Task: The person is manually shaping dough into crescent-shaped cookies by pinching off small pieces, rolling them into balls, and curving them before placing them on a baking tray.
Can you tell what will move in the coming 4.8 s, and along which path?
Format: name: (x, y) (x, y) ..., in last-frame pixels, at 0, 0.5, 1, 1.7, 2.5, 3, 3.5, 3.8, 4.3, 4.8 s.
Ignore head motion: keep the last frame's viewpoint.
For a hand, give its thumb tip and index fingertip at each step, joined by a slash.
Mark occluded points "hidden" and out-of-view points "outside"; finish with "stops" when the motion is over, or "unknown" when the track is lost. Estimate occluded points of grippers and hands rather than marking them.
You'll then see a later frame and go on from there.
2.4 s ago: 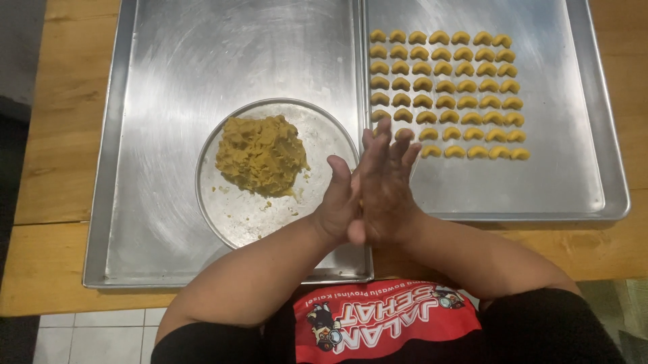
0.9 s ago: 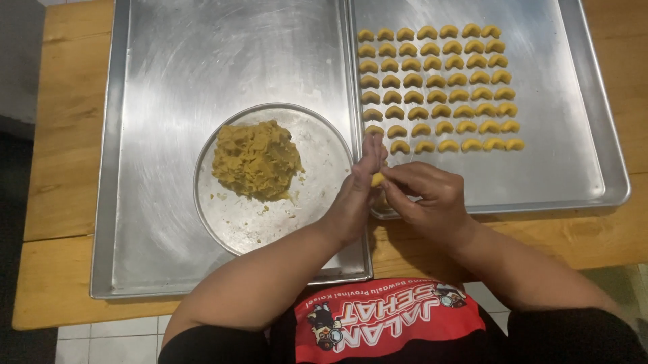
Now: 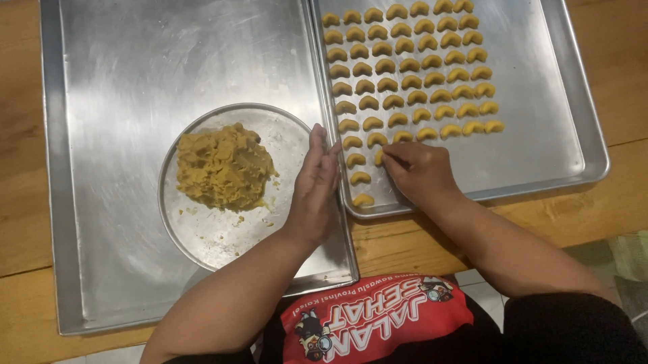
small yellow dough piece: hidden hidden hidden hidden hidden hidden (265, 178) (245, 177) (207, 175) (221, 179)
left hand: (329, 157)/(315, 129) (339, 160)/(337, 129) (370, 175)/(363, 140) (360, 171)/(355, 136) (218, 138)/(207, 115) (221, 141)/(219, 119) (240, 135)/(287, 128) (207, 133)/(233, 110) (147, 135)/(211, 113) (145, 141)/(226, 108)
right hand: (386, 155)/(384, 147) (390, 162)/(389, 147) (394, 160)/(395, 151) (385, 161)/(385, 149) (264, 182)/(241, 171) (274, 172)/(271, 172) (268, 180)/(264, 171) (265, 154)/(289, 144) (283, 168)/(287, 168) (275, 167)/(273, 178)

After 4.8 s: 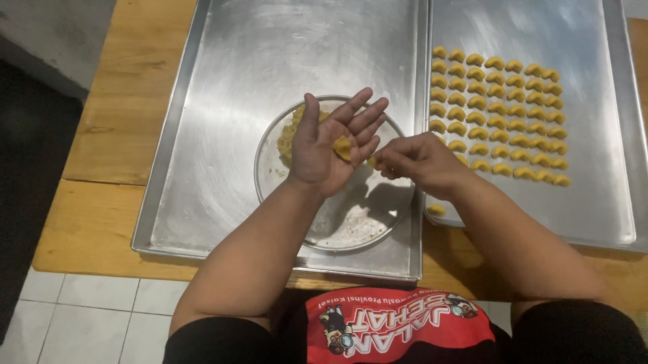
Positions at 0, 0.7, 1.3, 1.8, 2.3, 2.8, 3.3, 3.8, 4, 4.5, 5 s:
small yellow dough piece: (342, 148) (356, 159) (343, 150) (332, 142) (336, 144) (356, 158) (341, 146) hidden hidden hidden hidden
left hand: (300, 95)/(368, 90) (335, 110)/(384, 111) (316, 111)/(366, 111) (301, 91)/(353, 85) (289, 92)/(362, 84) (329, 112)/(380, 101) (321, 97)/(362, 91) (366, 126)/(428, 128) (366, 126)/(425, 113) (418, 112)/(501, 127) (398, 133)/(487, 138)
right hand: (383, 154)/(374, 163) (363, 157)/(366, 152) (355, 156)/(342, 157) (381, 146)/(377, 131) (360, 173)/(356, 168) (365, 165)/(366, 156) (392, 145)/(388, 135) (386, 191)/(397, 100) (391, 235)/(397, 141) (426, 175)/(473, 111) (438, 189)/(484, 109)

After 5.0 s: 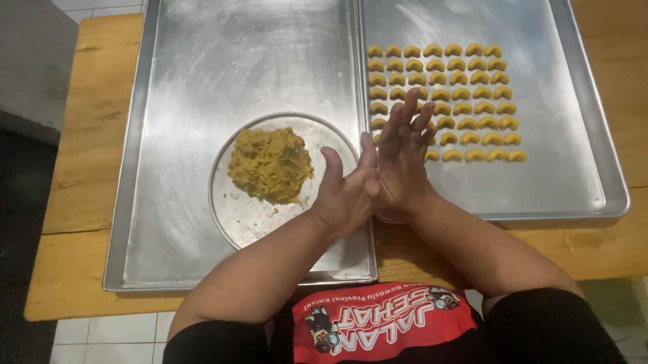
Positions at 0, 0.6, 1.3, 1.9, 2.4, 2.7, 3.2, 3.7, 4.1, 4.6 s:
left hand: (312, 146)/(401, 135) (320, 144)/(393, 135) (313, 140)/(399, 134) (305, 147)/(363, 126) (307, 145)/(368, 131) (343, 143)/(406, 135) (318, 141)/(382, 124) (322, 149)/(386, 121) (306, 148)/(370, 132) (304, 147)/(372, 131)
right hand: (365, 193)/(394, 107) (343, 238)/(362, 136) (343, 241)/(352, 151) (348, 203)/(372, 121) (345, 208)/(365, 127) (339, 229)/(358, 139) (350, 210)/(371, 121) (354, 206)/(375, 120) (349, 199)/(372, 115) (382, 182)/(389, 104)

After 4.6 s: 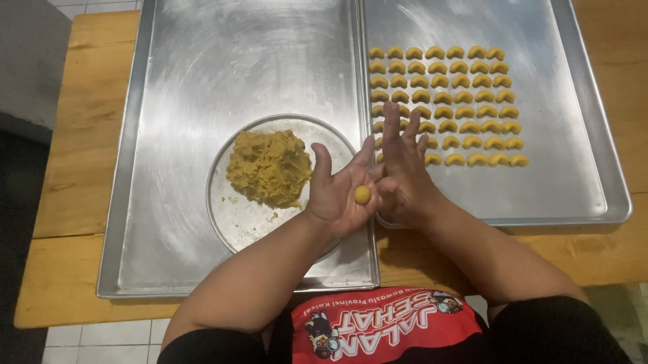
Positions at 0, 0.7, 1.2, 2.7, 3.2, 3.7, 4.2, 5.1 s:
left hand: (306, 151)/(375, 135) (321, 157)/(391, 142) (314, 192)/(374, 123) (318, 154)/(387, 134) (336, 162)/(404, 153) (324, 152)/(399, 144) (328, 141)/(397, 138) (346, 193)/(384, 134)
right hand: (387, 188)/(393, 108) (330, 268)/(333, 175) (329, 274)/(327, 191) (363, 187)/(386, 111) (361, 204)/(385, 117) (334, 238)/(352, 147) (348, 255)/(345, 160) (356, 226)/(386, 137)

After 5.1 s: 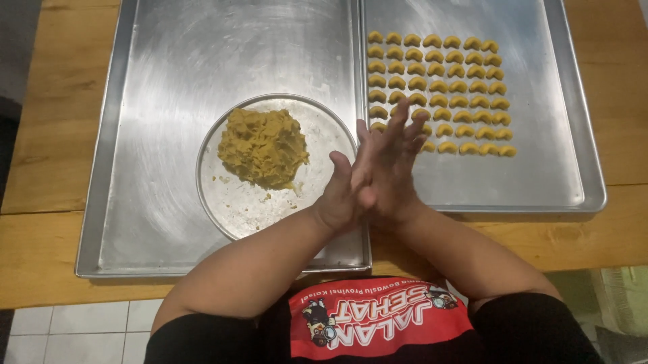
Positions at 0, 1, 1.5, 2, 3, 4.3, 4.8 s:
small yellow dough piece: hidden (376, 179) (373, 179) (375, 180) (453, 160) (408, 175) hidden
left hand: (353, 165)/(388, 112) (325, 152)/(371, 124) (321, 140)/(391, 135) (317, 142)/(371, 124) (390, 166)/(384, 130) (374, 146)/(380, 126) (245, 112)/(256, 88)
right hand: (356, 203)/(391, 114) (379, 153)/(425, 89) (379, 161)/(428, 87) (371, 192)/(381, 172) (451, 163)/(459, 152) (416, 182)/(417, 179) (346, 166)/(338, 154)

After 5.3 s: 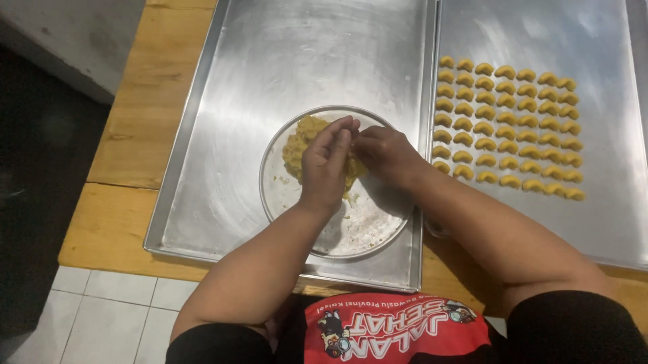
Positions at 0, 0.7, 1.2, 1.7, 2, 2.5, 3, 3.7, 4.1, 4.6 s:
small yellow dough piece: hidden (375, 175) (343, 161) (348, 168) (336, 155) (336, 163) (352, 171) hidden hidden (449, 199)
left hand: (346, 133)/(351, 119) (353, 138)/(385, 143) (327, 122)/(359, 119) (310, 120)/(377, 123) (312, 119)/(347, 107) (299, 120)/(360, 111) (317, 132)/(371, 112) (428, 135)/(509, 142) (412, 165)/(467, 161) (406, 138)/(494, 152)
right hand: (356, 151)/(351, 149) (386, 172)/(377, 165) (367, 226)/(364, 213) (383, 252)/(389, 248) (402, 199)/(390, 187) (351, 166)/(354, 158) (386, 179)/(382, 177) (440, 285)/(445, 170) (410, 280)/(431, 196) (424, 188)/(465, 131)

